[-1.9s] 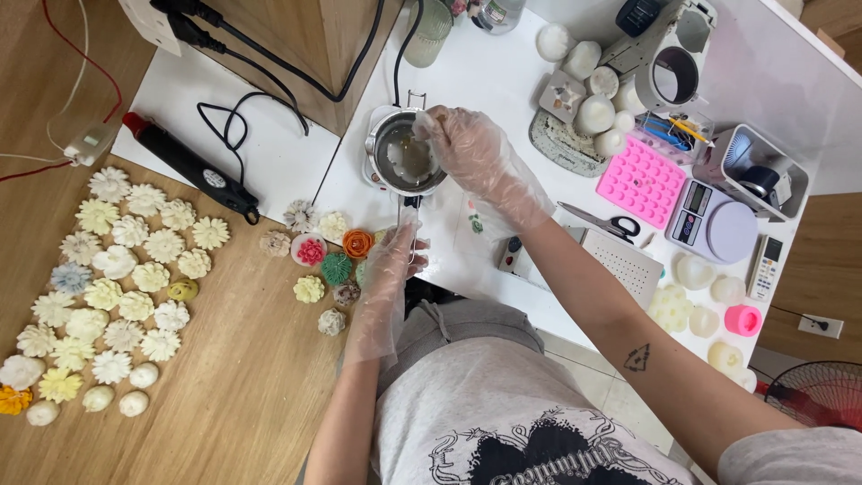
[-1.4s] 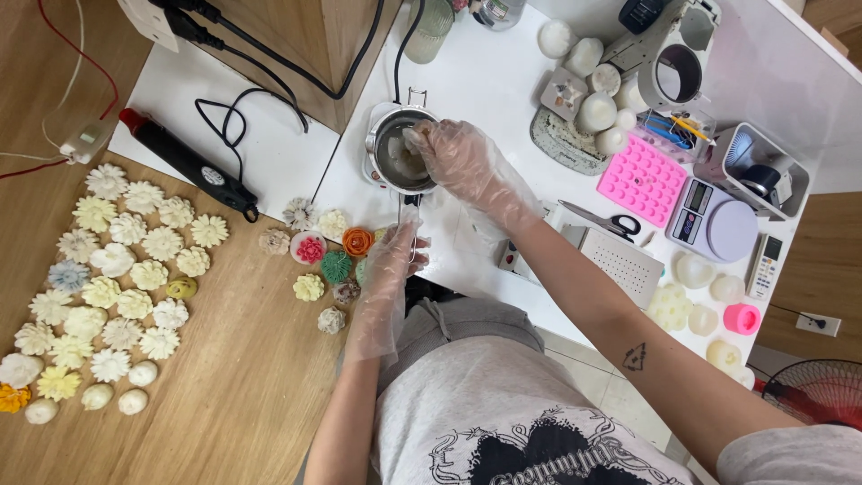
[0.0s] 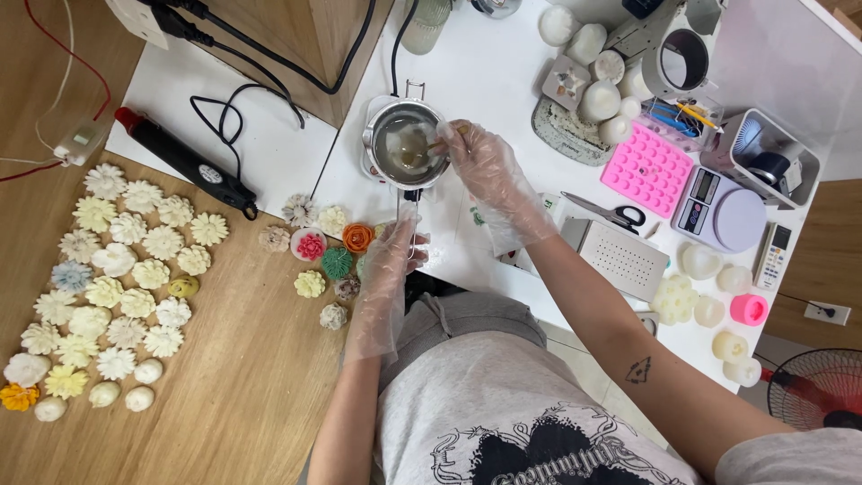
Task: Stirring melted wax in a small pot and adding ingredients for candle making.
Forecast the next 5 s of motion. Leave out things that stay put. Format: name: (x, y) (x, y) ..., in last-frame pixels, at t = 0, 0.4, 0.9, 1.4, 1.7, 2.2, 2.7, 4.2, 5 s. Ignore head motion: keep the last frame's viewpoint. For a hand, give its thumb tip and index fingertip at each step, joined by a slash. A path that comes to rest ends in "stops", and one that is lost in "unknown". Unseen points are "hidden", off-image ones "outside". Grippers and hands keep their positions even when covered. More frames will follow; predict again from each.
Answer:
small gold spoon: (436, 141) (433, 145) (418, 145) (419, 147) (420, 155) (421, 159) (420, 160) (427, 152) (428, 156)
left hand: (413, 216)/(419, 223) (411, 217)/(419, 224) (411, 218)/(420, 224) (410, 218)/(419, 224) (410, 217)/(419, 224) (413, 216)/(421, 224) (411, 218)/(419, 226) (410, 224)/(418, 232) (393, 219)/(388, 221)
right hand: (443, 128)/(436, 138) (441, 130)/(431, 139) (427, 131)/(419, 138) (426, 132)/(417, 140) (419, 148)/(418, 149) (423, 162)/(422, 149) (420, 165)/(420, 154) (442, 136)/(430, 146) (451, 137)/(436, 148)

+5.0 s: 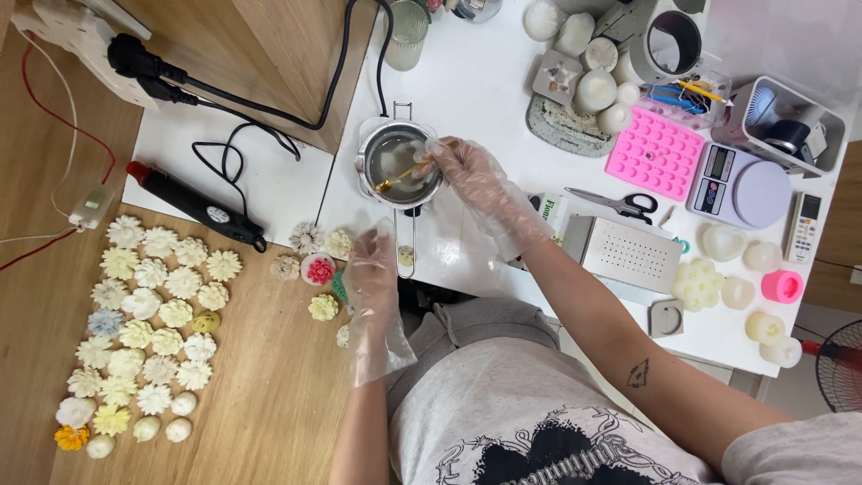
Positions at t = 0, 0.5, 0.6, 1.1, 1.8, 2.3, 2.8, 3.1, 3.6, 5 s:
small gold spoon: (415, 167) (415, 167) (415, 167) (418, 164) (423, 160) (416, 166) (445, 149) (537, 138) (701, 173) (611, 143)
left hand: (388, 233)/(385, 234) (364, 190)/(379, 209) (368, 190)/(381, 209) (373, 190)/(381, 207) (365, 186)/(376, 197) (374, 183)/(378, 201) (390, 163)/(399, 188) (451, 141)/(466, 169) (514, 159)/(512, 194) (353, 214)/(369, 223)
right hand: (434, 146)/(422, 158) (438, 145)/(426, 155) (438, 144)/(426, 154) (440, 141)/(428, 154) (443, 138)/(431, 149) (437, 144)/(422, 158) (473, 128)/(453, 146) (584, 131)/(555, 138) (740, 176)/(712, 177) (658, 139)/(619, 144)

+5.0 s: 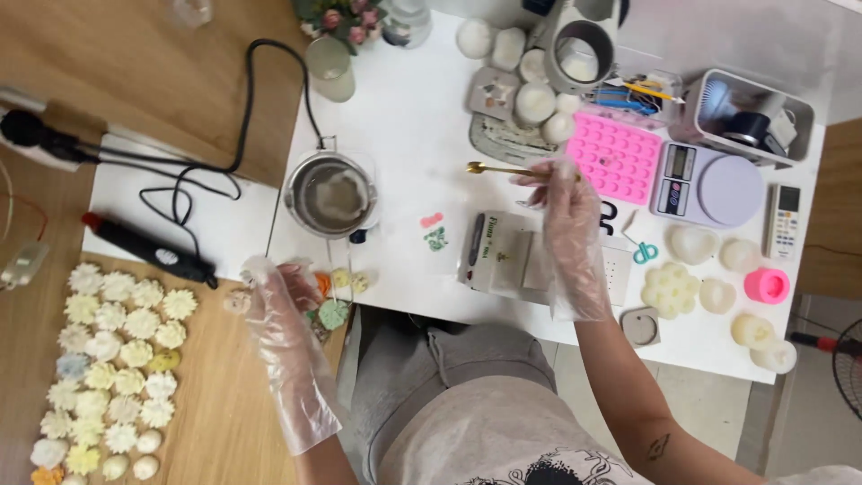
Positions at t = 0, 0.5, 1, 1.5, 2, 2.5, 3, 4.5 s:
small gold spoon: (520, 171) (358, 178) (338, 196) (341, 194) (339, 193) (352, 199) (359, 197) (347, 205)
left hand: (262, 268)/(295, 270) (294, 282)/(318, 284) (300, 279)/(321, 287) (292, 284)/(318, 297) (290, 283)/(314, 295) (297, 285)/(315, 292) (300, 290)/(318, 291) (301, 295)/(315, 290)
right hand: (561, 165)/(532, 170) (362, 185)/(364, 175) (333, 177)/(347, 187) (341, 179)/(351, 179) (339, 170)/(348, 186) (356, 179)/(356, 194) (367, 180)/(365, 194) (353, 186)/(351, 192)

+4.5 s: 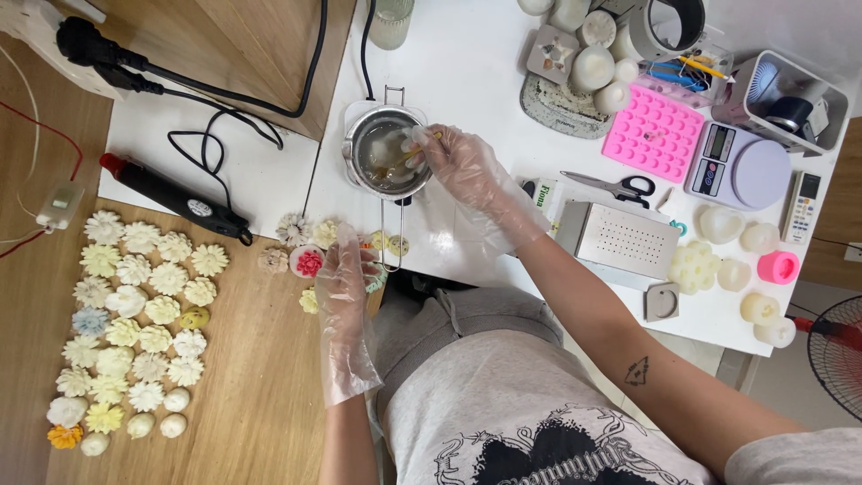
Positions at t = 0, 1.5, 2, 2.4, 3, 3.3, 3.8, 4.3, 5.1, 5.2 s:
left hand: (351, 248)/(361, 244) (350, 245)/(362, 244) (355, 234)/(364, 229) (347, 207)/(353, 212) (347, 210)/(354, 214) (352, 201)/(359, 205) (352, 187)/(356, 193) (363, 179)/(362, 193) (359, 181)/(361, 187) (358, 181)/(360, 185)
right hand: (419, 135)/(411, 142) (425, 144)/(413, 146) (432, 139)/(418, 149) (421, 154)/(410, 160) (413, 155)/(404, 159) (418, 154)/(408, 162) (436, 137)/(424, 149) stops

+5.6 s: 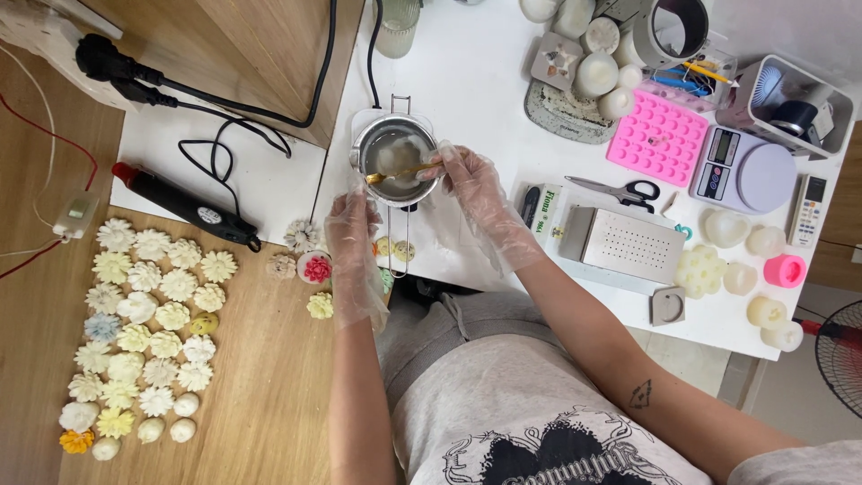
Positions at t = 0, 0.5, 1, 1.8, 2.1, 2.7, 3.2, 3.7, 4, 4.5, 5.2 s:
small gold spoon: (409, 168) (402, 174) (428, 155) (484, 160) (504, 168) (521, 175) (528, 176) (530, 189) (526, 185) (520, 178) (572, 172)
left hand: (359, 191)/(364, 198) (353, 188)/(370, 201) (376, 196)/(372, 198) (344, 172)/(351, 189) (359, 170)/(360, 195) (348, 156)/(352, 184) (350, 180)/(344, 190) (472, 141)/(457, 139) (689, 120)/(671, 123) (637, 141)/(606, 154) (623, 142)/(607, 132)
right hand: (443, 149)/(431, 164) (434, 150)/(420, 165) (465, 135)/(448, 148) (527, 148)/(508, 155) (545, 159)/(524, 166) (563, 165)/(539, 171) (568, 168)/(545, 177) (566, 183)/(545, 188) (541, 199)/(541, 178) (562, 191)/(552, 180) (598, 190)/(571, 168)

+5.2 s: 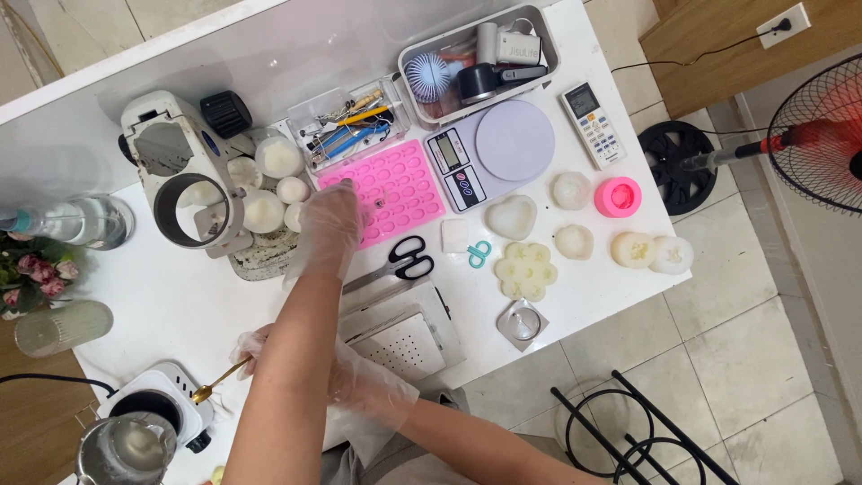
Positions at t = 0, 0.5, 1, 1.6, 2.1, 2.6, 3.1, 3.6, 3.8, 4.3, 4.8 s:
small gold spoon: (226, 375) (389, 250) (390, 198) (399, 194) (374, 211) outside outside outside outside outside outside
left hand: (364, 204)/(352, 201) (362, 213)/(349, 204) (345, 232)/(339, 224) (365, 228)/(347, 188) (227, 403)/(245, 316) outside/(121, 469) outside outside/(140, 469) outside/(146, 463) outside/(138, 471) outside/(134, 480)
right hand: (271, 360)/(253, 345) (409, 239)/(397, 246) (401, 188)/(398, 195) (426, 178)/(416, 190) (440, 199)/(422, 205) outside/(144, 469) outside (198, 484)/outside (193, 482)/outside outside (199, 472)/outside

